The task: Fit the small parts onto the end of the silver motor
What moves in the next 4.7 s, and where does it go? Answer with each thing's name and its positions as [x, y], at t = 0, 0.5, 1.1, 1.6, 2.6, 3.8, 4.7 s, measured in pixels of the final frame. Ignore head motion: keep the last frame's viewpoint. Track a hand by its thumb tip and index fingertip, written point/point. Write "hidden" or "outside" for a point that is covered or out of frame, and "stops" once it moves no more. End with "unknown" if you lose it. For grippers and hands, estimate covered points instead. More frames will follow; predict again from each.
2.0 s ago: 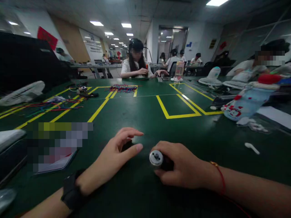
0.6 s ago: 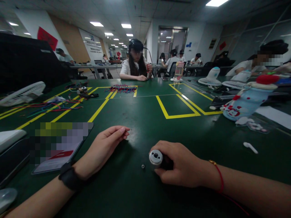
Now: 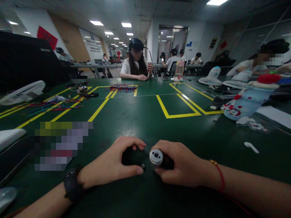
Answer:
small metal gear: [143, 166] [155, 153] [156, 154] [156, 154] [144, 156] [145, 166] [156, 155]
left hand: [142, 167]/[146, 146] [153, 154]/[161, 153] [129, 130]/[132, 132] [131, 132]/[134, 130] [144, 155]/[148, 155] [129, 133]/[131, 130] [156, 157]/[165, 153]

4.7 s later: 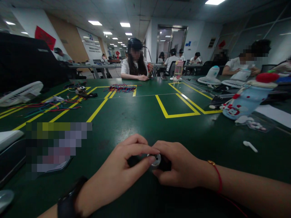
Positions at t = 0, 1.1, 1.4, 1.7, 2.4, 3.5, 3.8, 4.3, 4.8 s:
small metal gear: [155, 156] [154, 156] [154, 156] [154, 156] [143, 164] [143, 164] [154, 155] stops
left hand: [154, 158]/[163, 154] [128, 131]/[130, 128] [131, 134]/[134, 131] [150, 154]/[157, 152] [142, 165]/[145, 165] [142, 164]/[145, 164] [148, 154]/[156, 152] [151, 156]/[160, 149] [125, 130]/[128, 129]

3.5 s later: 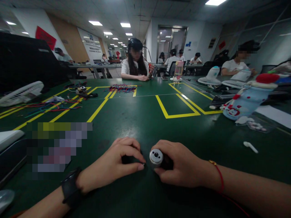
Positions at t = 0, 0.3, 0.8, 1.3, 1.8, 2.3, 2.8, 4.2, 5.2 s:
small metal gear: [144, 164] [154, 155] [154, 155] [156, 155] [156, 155] [155, 153] [144, 168] stops
left hand: [143, 164]/[145, 164] [149, 154]/[157, 153] [152, 156]/[160, 149] [125, 130]/[128, 129] [129, 132]/[131, 132] [151, 153]/[156, 152] [145, 169]/[149, 169] [142, 170]/[145, 160] [128, 131]/[131, 132]

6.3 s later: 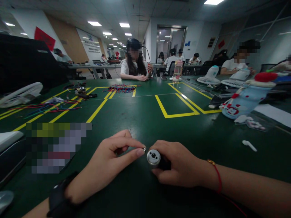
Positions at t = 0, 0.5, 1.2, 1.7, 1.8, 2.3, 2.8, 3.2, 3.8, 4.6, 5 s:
small metal gear: [145, 150] [144, 166] [143, 167] [143, 167] [143, 167] [155, 155] [154, 156] [154, 156] [152, 152] [143, 166] [143, 166]
left hand: [143, 149]/[146, 150] [144, 168]/[144, 171] [124, 129]/[128, 128] [139, 173]/[145, 161] [142, 171]/[146, 168] [152, 156]/[160, 155] [128, 132]/[131, 131] [128, 133]/[131, 132] [149, 151]/[152, 153] [131, 136]/[133, 139] [128, 135]/[130, 135]

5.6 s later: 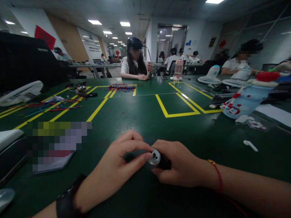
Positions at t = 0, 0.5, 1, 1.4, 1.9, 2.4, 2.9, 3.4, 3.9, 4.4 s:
small metal gear: [152, 153] [154, 155] [154, 155] [154, 155] [143, 156] [144, 165] [144, 165] [146, 165] [155, 154] [154, 155]
left hand: [147, 153]/[153, 154] [146, 150]/[154, 148] [128, 131]/[130, 131] [145, 153]/[151, 145] [142, 156]/[146, 156] [134, 138]/[138, 139] [125, 130]/[128, 130] [144, 168]/[149, 165] [153, 157]/[162, 153] [123, 126]/[127, 128]

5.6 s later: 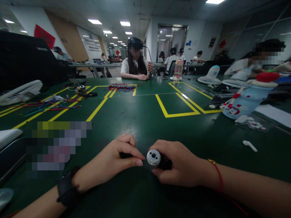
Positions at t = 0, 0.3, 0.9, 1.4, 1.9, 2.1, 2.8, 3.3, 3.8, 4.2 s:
small metal gear: [144, 161] [141, 165] [141, 165] [143, 162] [153, 154] [153, 156] [154, 156] [153, 155] [143, 163] [141, 166]
left hand: [143, 161]/[146, 163] [142, 156]/[146, 155] [121, 126]/[125, 126] [143, 163]/[145, 162] [151, 156]/[160, 152] [151, 157]/[160, 147] [126, 129]/[130, 130] [149, 155]/[155, 152] [142, 163]/[145, 165] [132, 136]/[136, 135]

